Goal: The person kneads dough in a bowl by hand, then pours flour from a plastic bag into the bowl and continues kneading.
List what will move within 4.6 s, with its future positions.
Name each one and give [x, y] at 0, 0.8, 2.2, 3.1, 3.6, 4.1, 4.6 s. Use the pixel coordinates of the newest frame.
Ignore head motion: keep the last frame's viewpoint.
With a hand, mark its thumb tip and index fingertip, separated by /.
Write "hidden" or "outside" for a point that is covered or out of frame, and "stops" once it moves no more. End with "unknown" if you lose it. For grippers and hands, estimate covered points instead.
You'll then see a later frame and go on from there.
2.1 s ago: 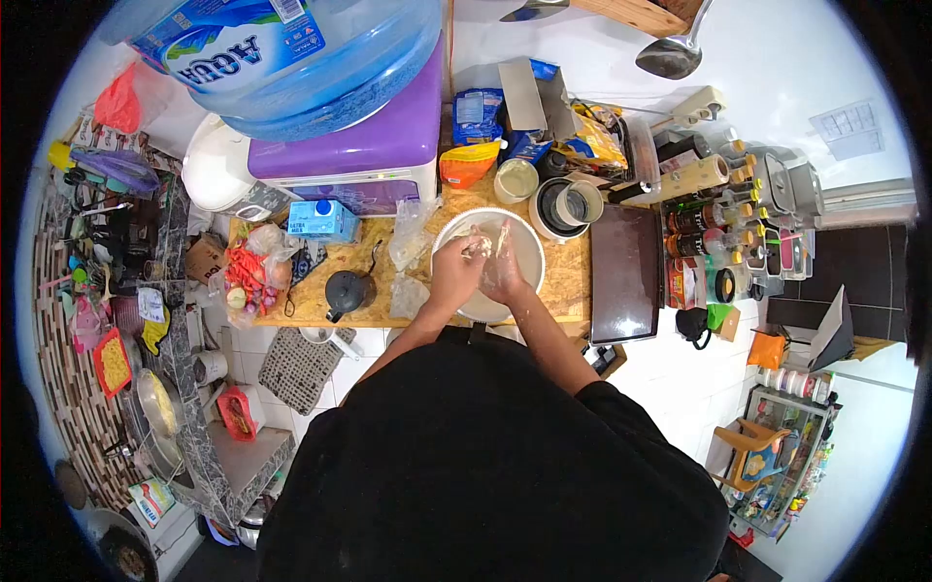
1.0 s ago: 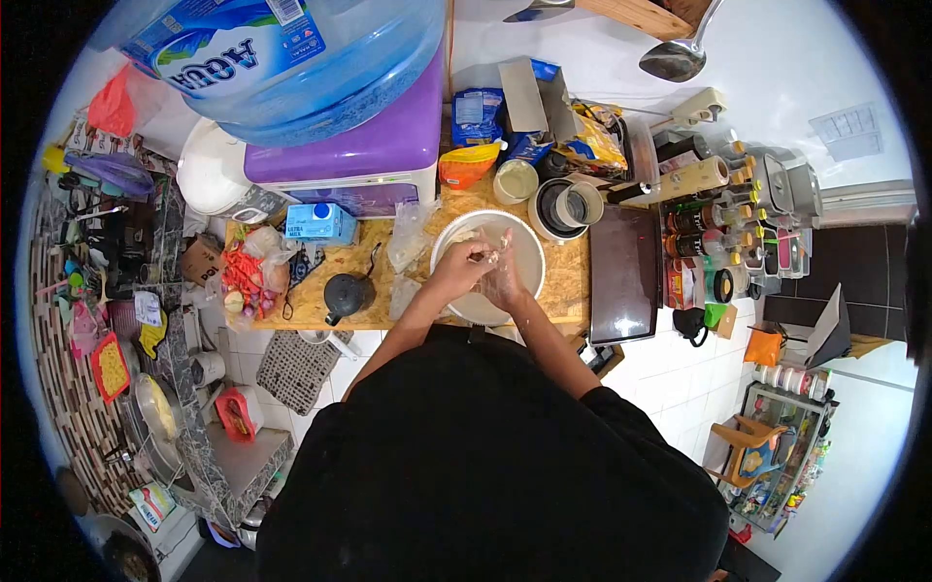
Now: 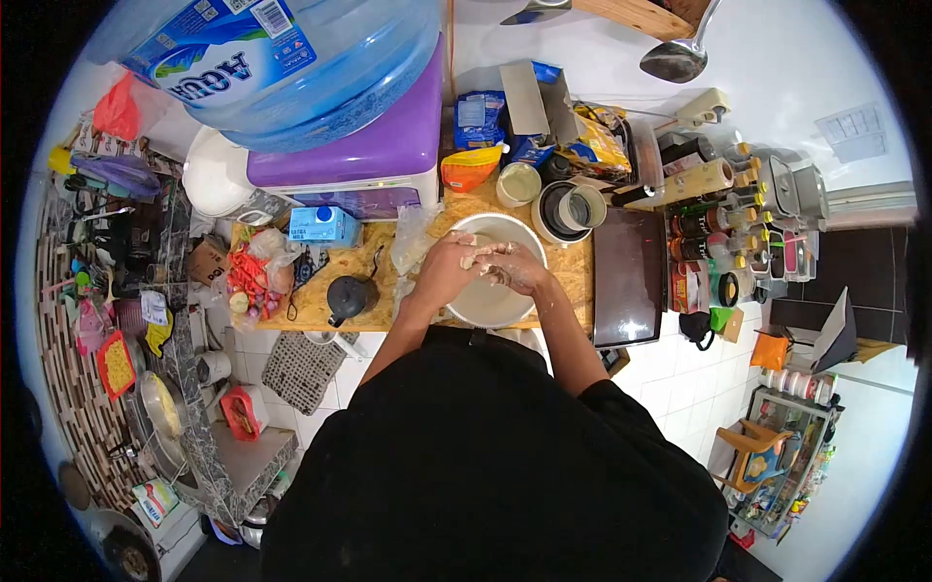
clear plastic flour bag: [411, 239] [411, 239] [412, 238] [483, 255] [490, 268] [477, 290] [473, 286]
lump of dough: [479, 242] [469, 255] [463, 256] hidden hidden hidden hidden
left hand: [476, 262]/[479, 247] [447, 248]/[431, 220] [407, 246]/[405, 237] [469, 247]/[472, 233] [463, 296]/[455, 271] [443, 299]/[446, 277] [433, 295]/[439, 273]
right hand: [483, 251]/[477, 250] [476, 281]/[491, 233] [475, 246]/[475, 240] [481, 280]/[479, 266] [524, 244]/[499, 243] [509, 229]/[491, 222] [495, 225]/[482, 222]

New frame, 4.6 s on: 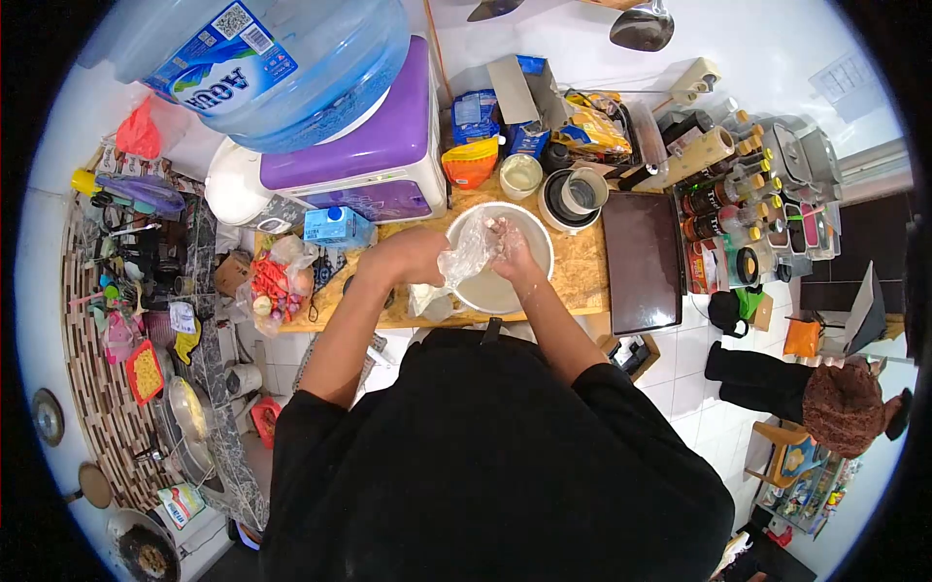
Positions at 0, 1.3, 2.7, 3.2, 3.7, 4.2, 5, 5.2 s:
clear plastic flour bag: [463, 259] [466, 252] [458, 242] [440, 216] [433, 233] [407, 223] [416, 230] [416, 230]
left hand: [435, 279]/[441, 259] [436, 267]/[452, 246] [426, 253]/[437, 231] [418, 258]/[420, 243] [430, 267]/[432, 253] [408, 244]/[400, 233] [414, 245]/[390, 231] [451, 244]/[440, 230]
right hand: [500, 215]/[487, 214] [495, 220]/[478, 215] [501, 219]/[485, 217] [473, 240]/[477, 227] [477, 258]/[480, 226] [464, 257]/[478, 224] [474, 240]/[477, 220] [477, 252]/[477, 243]

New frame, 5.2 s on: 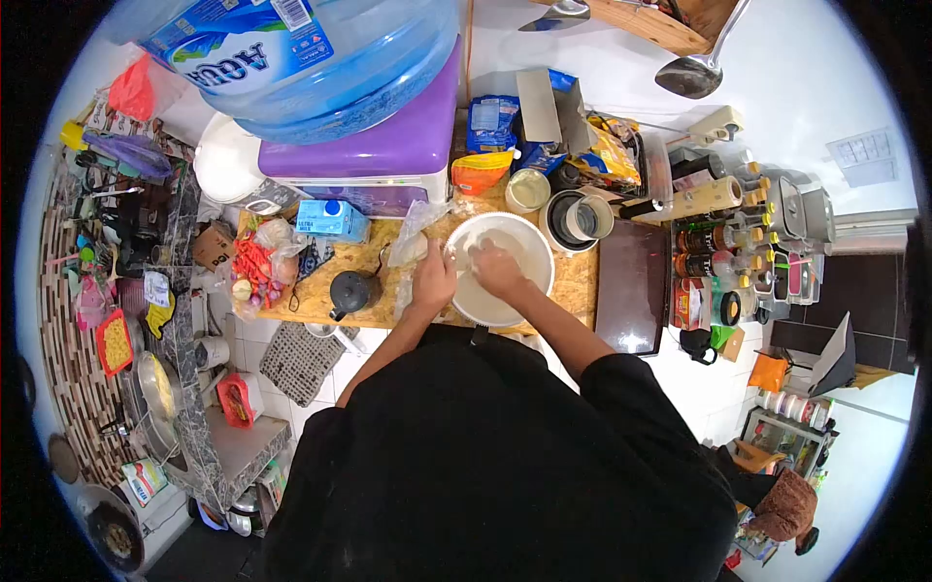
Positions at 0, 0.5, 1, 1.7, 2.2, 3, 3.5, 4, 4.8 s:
right hand: [473, 264]/[475, 254] [465, 253]/[473, 253] [467, 269]/[466, 251] [455, 264]/[471, 247] [459, 273]/[463, 281] [461, 255]/[455, 263] [465, 287]/[474, 281] [462, 243]/[452, 251] [496, 266]/[486, 255]

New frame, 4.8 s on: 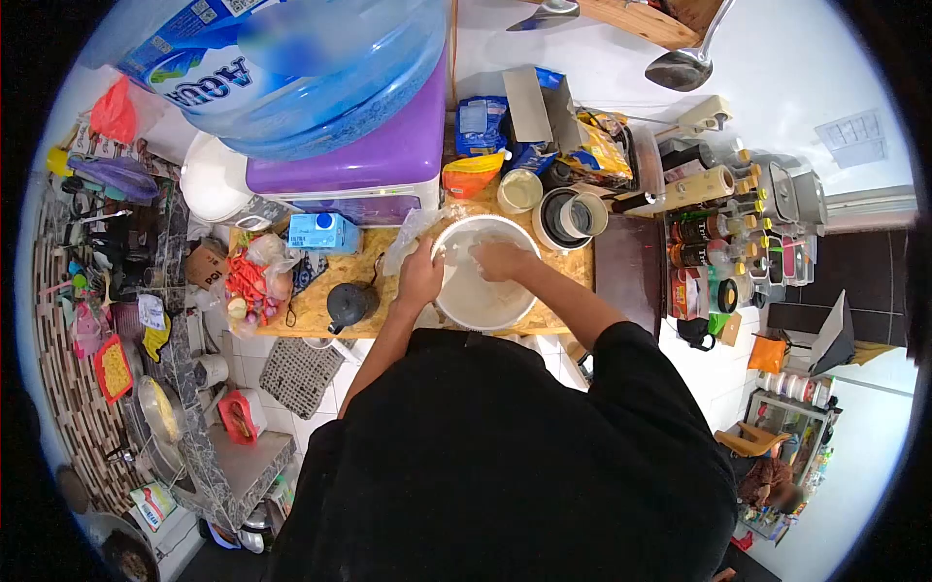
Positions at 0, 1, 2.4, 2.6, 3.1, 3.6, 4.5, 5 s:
lump of dough: [476, 259] [457, 257] [463, 252] [473, 292] [463, 273] [464, 264] [462, 243] [461, 246]
right hand: [492, 269]/[482, 258] [445, 272]/[455, 269] [446, 261]/[445, 272] [461, 297]/[473, 293] [447, 249]/[454, 255] [456, 254]/[452, 262] [470, 220]/[465, 229] [469, 293]/[480, 283]

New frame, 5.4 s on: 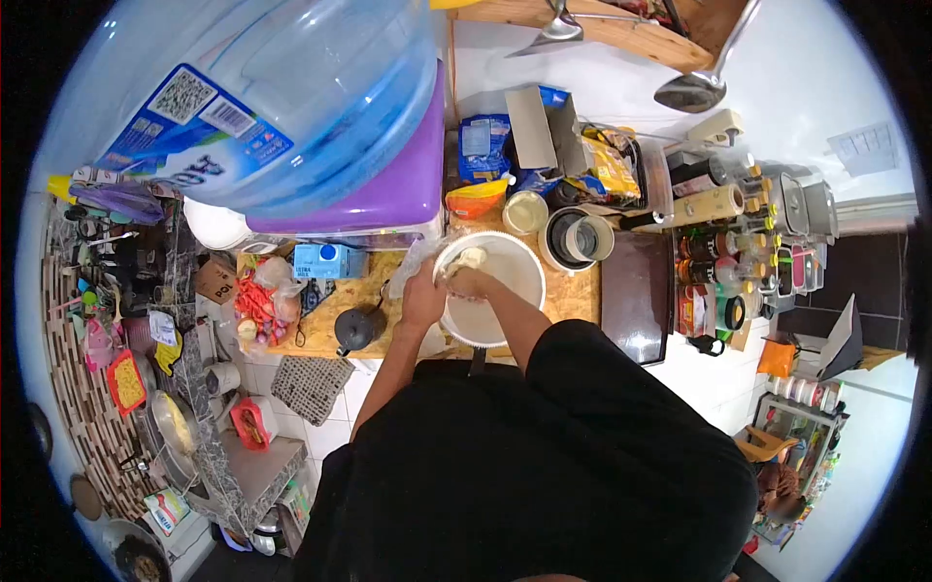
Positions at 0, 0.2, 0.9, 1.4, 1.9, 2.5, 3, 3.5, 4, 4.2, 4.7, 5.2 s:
lump of dough: [469, 260] [466, 267] [462, 294] [459, 280] [482, 289] [474, 275] [458, 278] [465, 278] [461, 283] [460, 285] [459, 279] [483, 289]
right hand: [443, 291]/[450, 298] [446, 266]/[441, 273] [459, 304]/[462, 294] [470, 249]/[459, 263] [463, 299]/[474, 302] [466, 276]/[459, 262] [456, 291]/[469, 269] [461, 290]/[466, 267] [473, 274]/[463, 274] [478, 272]/[482, 269] [452, 289]/[455, 258] [468, 296]/[482, 272]

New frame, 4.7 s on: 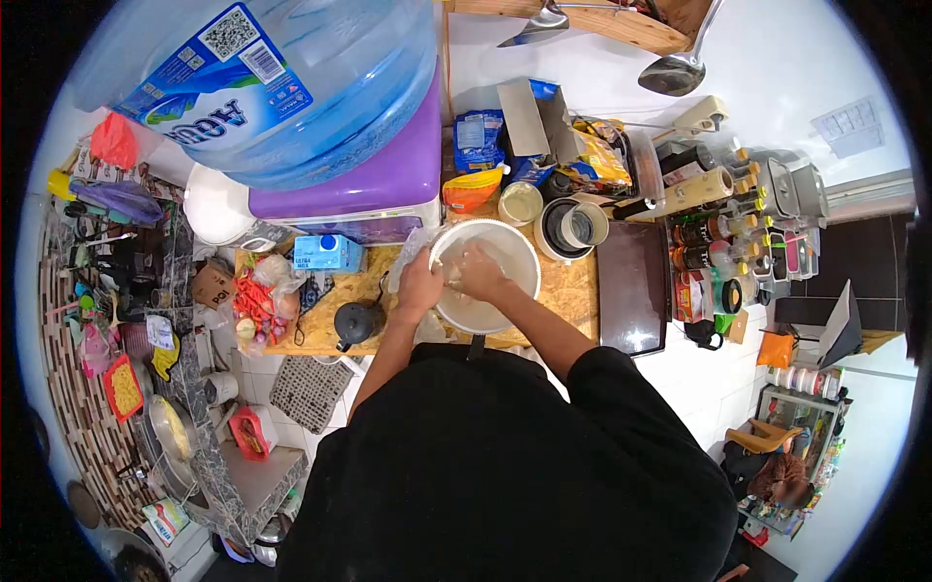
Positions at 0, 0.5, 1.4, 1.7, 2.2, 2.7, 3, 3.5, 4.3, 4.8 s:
lump of dough: [457, 271] [481, 281] [451, 277] [453, 275] [454, 269] [450, 264] [465, 259] [466, 314] [456, 265] [460, 286]
right hand: [451, 280]/[453, 250] [466, 288]/[480, 264] [442, 267]/[452, 279] [443, 277]/[453, 280] [430, 282]/[439, 291] [450, 247]/[441, 257] [453, 251]/[461, 239] [453, 321]/[468, 311] [452, 263]/[461, 255] [455, 289]/[458, 281]

